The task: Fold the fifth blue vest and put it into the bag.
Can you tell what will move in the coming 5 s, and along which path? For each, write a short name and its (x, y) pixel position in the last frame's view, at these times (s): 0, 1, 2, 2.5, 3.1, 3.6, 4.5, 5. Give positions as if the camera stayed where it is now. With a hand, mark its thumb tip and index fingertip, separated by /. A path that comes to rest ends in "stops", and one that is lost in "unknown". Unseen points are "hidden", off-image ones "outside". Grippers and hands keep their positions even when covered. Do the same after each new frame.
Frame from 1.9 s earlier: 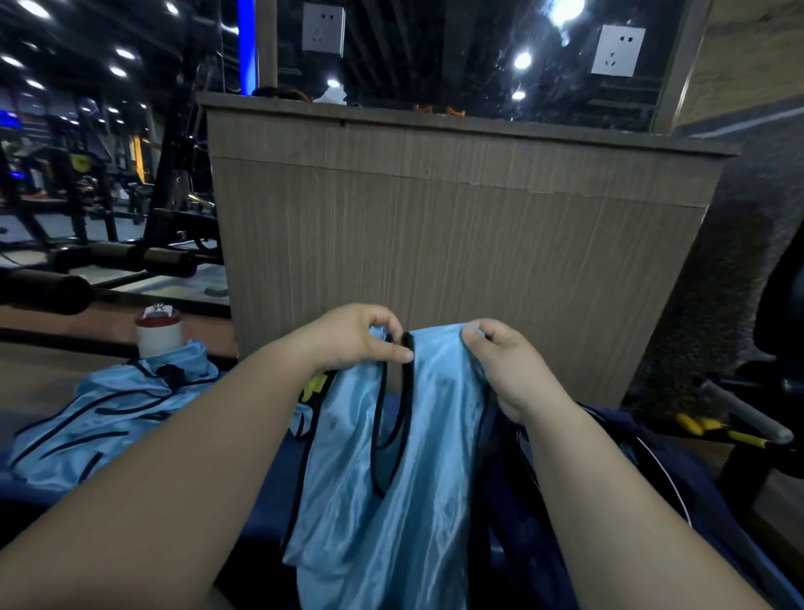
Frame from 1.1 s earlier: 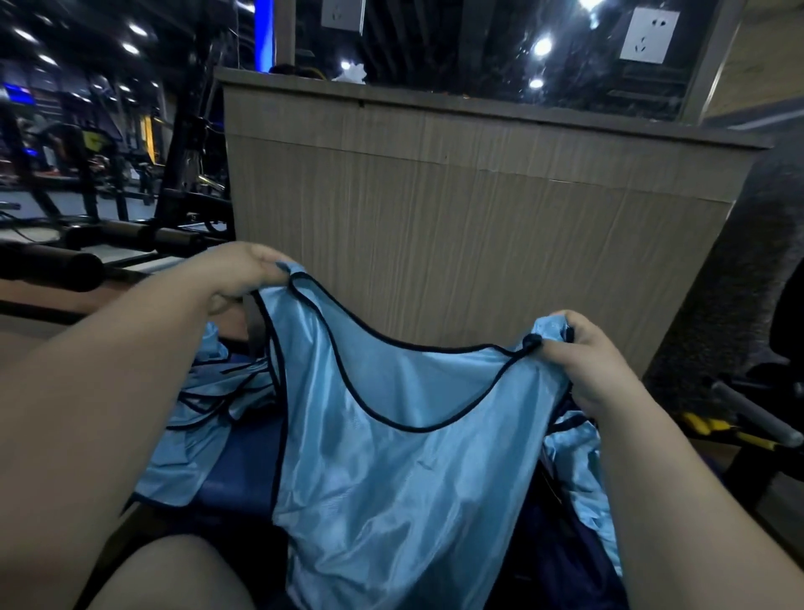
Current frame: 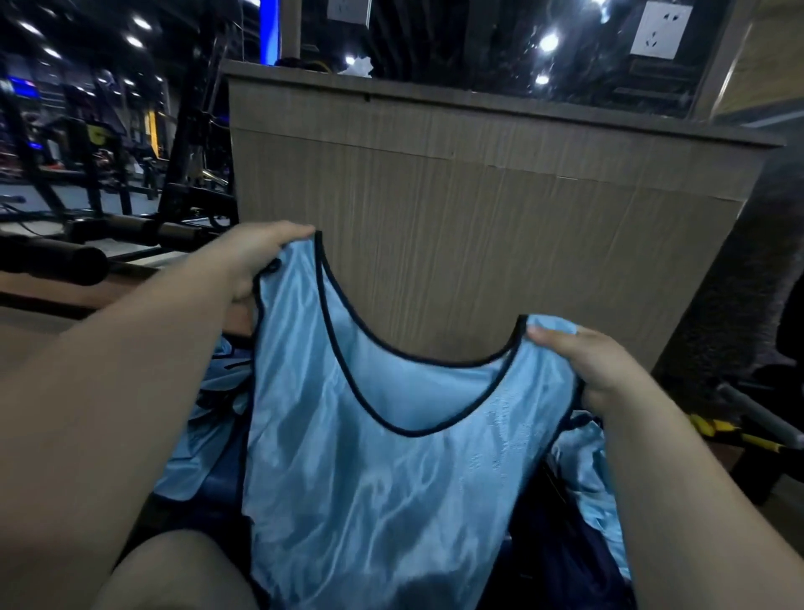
light blue vest with black trim: (383, 484) (402, 482) (440, 453) (434, 464) (397, 479) (390, 468) (380, 493) (371, 494)
left hand: (320, 231)/(317, 248) (437, 316)/(449, 318) (434, 389)/(435, 374) (401, 391)/(406, 385) (379, 424)/(377, 410) (359, 396)/(347, 393) (359, 452)/(354, 424) (333, 452)/(317, 458)
right hand: (519, 334)/(516, 333) (428, 297)/(435, 305) (521, 295)/(515, 285) (527, 292)/(525, 284) (495, 332)/(487, 332) (413, 353)/(412, 337) (408, 463)/(428, 454) (400, 497)/(428, 456)

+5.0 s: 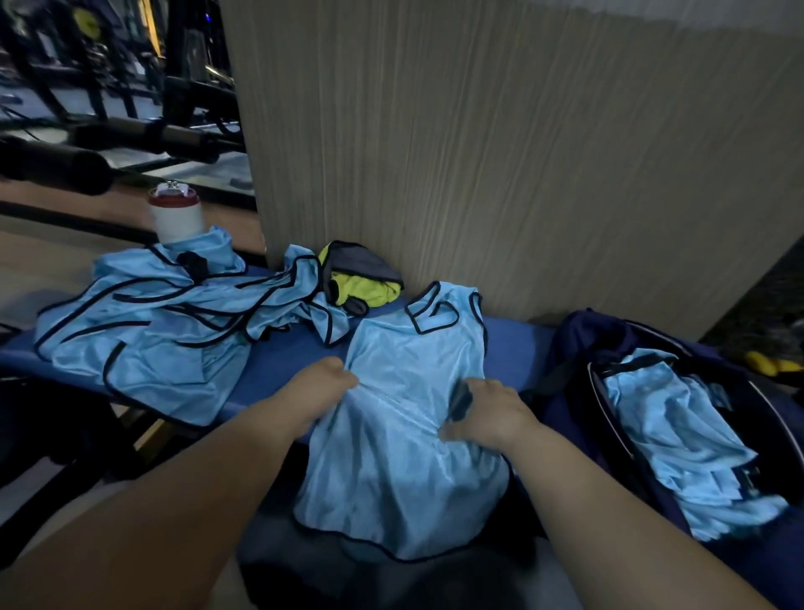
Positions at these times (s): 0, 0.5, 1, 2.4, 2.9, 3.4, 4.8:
light blue vest with black trim: (402, 428) (405, 429) (409, 427) (384, 418) (377, 400) (387, 384) (465, 359)
left hand: (361, 383)/(343, 389) (364, 384)/(350, 383) (390, 356)/(369, 353) (356, 303)/(354, 334) (357, 291)/(373, 308) (399, 289)/(395, 310) (438, 378)/(434, 344)
right hand: (435, 433)/(465, 389) (446, 447)/(479, 368) (451, 364)/(480, 370) (427, 330)/(423, 327) (452, 294)/(437, 315) (471, 289)/(459, 293) (658, 295)/(686, 304)

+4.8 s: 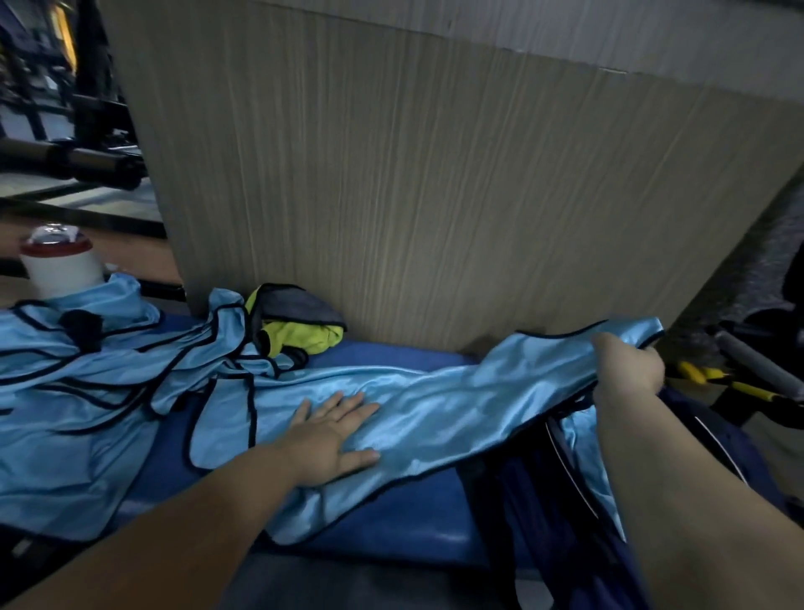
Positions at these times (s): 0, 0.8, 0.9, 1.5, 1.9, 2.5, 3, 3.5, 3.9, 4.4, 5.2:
light blue vest with black trim: (415, 415) (434, 440) (437, 450) (420, 437) (416, 452) (409, 505) (443, 500) (467, 512) outside (573, 574) (483, 575)
left hand: (384, 450)/(381, 398) (342, 495)/(362, 461) (387, 520)/(372, 484) (514, 483)/(492, 438) (535, 496)/(523, 442) (461, 424)/(470, 431) (508, 368)/(524, 377) outside outside (401, 98)/(436, 77) (262, 150)/(261, 143)
right hand: (603, 333)/(629, 339) (669, 378)/(677, 398) (661, 386)/(662, 402) (673, 400)/(674, 392) (629, 372)/(626, 354) (447, 487)/(441, 411) (481, 389)/(482, 366) outside/(722, 21) outside outside (803, 220)/outside

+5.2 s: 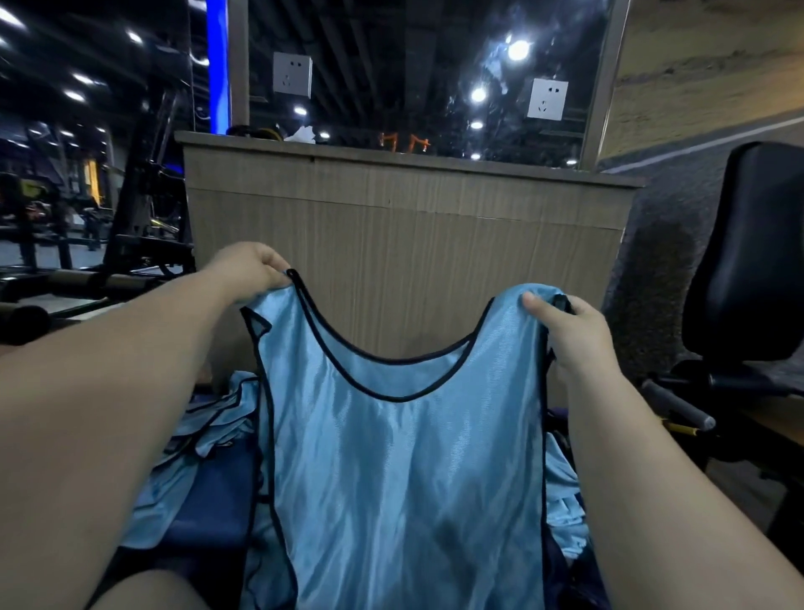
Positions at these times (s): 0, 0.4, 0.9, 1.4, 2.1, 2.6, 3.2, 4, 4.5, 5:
light blue vest with black trim: (408, 491) (397, 502) (404, 507) (398, 493) (385, 514) (413, 501) (395, 497) (364, 458) (338, 446) (342, 431)
left hand: (290, 281)/(290, 278) (318, 295)/(318, 310) (317, 337)/(308, 322) (288, 280)/(275, 290) (342, 310)/(346, 317) (403, 338)/(407, 340) (398, 330)/(398, 310) (379, 416)/(387, 404) (397, 364)/(388, 334) (293, 452)/(305, 447)
right hand: (520, 296)/(528, 303) (508, 316)/(515, 317) (506, 331)/(511, 334) (549, 326)/(541, 325) (500, 349)/(493, 350) (442, 311)/(450, 341) (419, 332)/(420, 313) (501, 315)/(489, 289) (383, 333)/(389, 334) (410, 289)/(416, 300)

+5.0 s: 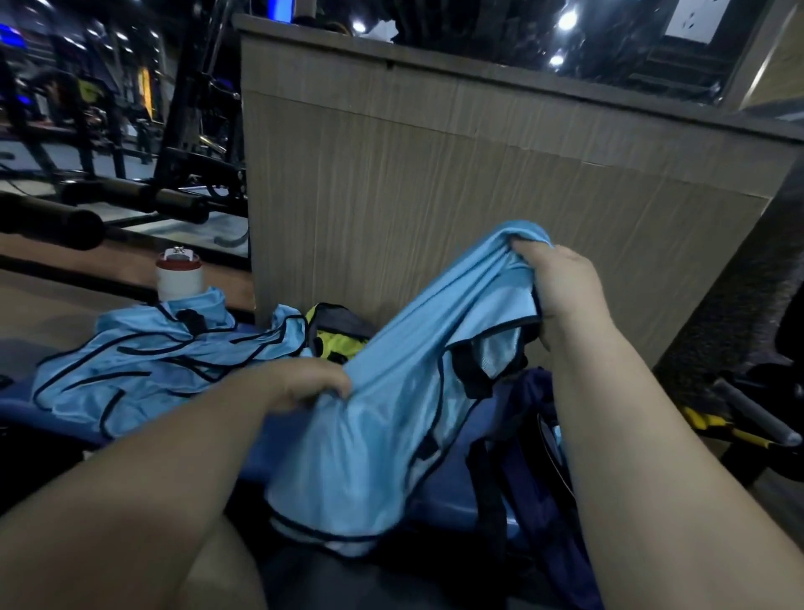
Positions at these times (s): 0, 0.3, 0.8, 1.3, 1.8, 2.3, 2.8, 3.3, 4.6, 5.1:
light blue vest with black trim: (402, 396) (384, 390) (361, 410) (382, 402) (379, 418) (372, 418) (453, 445) (451, 446) (427, 453) (391, 453)
left hand: (345, 408)/(354, 403) (313, 333)/(312, 317) (425, 480)/(420, 443) (421, 465)/(412, 454) (466, 428)/(470, 420) (516, 451)/(528, 439) (507, 414)/(500, 391) (507, 407)/(502, 404) (426, 384)/(439, 406) (431, 421)/(401, 403)
right hand: (508, 240)/(514, 255) (509, 346)/(524, 368) (530, 444)/(550, 420) (560, 348)/(556, 346) (584, 407)/(578, 407) (595, 419)/(589, 426) (607, 411)/(603, 413) (612, 408)/(610, 411) (511, 358)/(500, 361) (430, 420)/(429, 423)

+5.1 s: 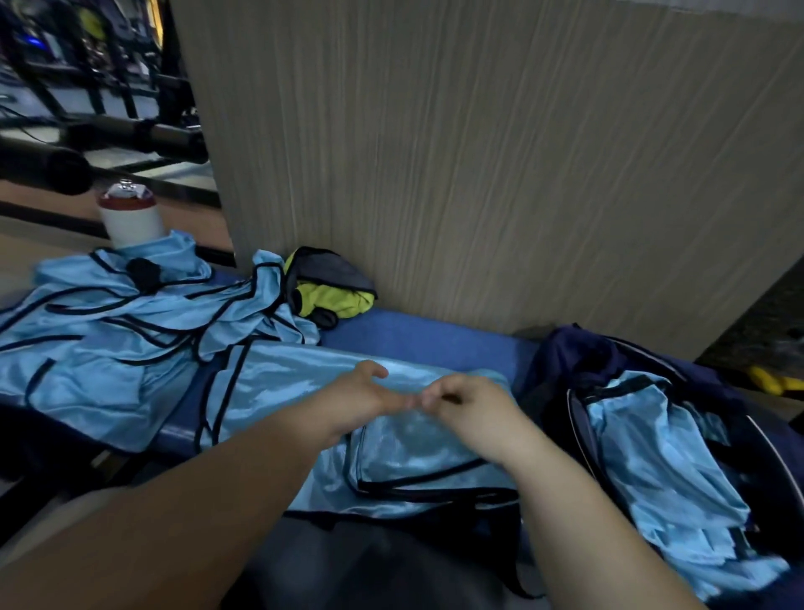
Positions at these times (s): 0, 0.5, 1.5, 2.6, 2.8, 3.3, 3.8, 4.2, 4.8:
light blue vest with black trim: (371, 440) (380, 435) (416, 422) (396, 428) (396, 433) (386, 445) (412, 373) (398, 401) (401, 411)
left hand: (424, 400)/(391, 373) (391, 396)/(398, 378) (382, 331)/(404, 355) (405, 443)/(407, 397) (374, 387)/(373, 368) (334, 400)/(321, 364) (364, 335)/(357, 315) (305, 367)/(334, 377) (393, 434)/(399, 382)
right hand: (422, 400)/(418, 406) (479, 427)/(517, 443) (450, 360)/(447, 329) (428, 449)/(431, 444) (446, 409)/(455, 400) (438, 434)/(447, 413) (467, 377)/(463, 365) (497, 405)/(469, 415) (412, 428)/(424, 367)

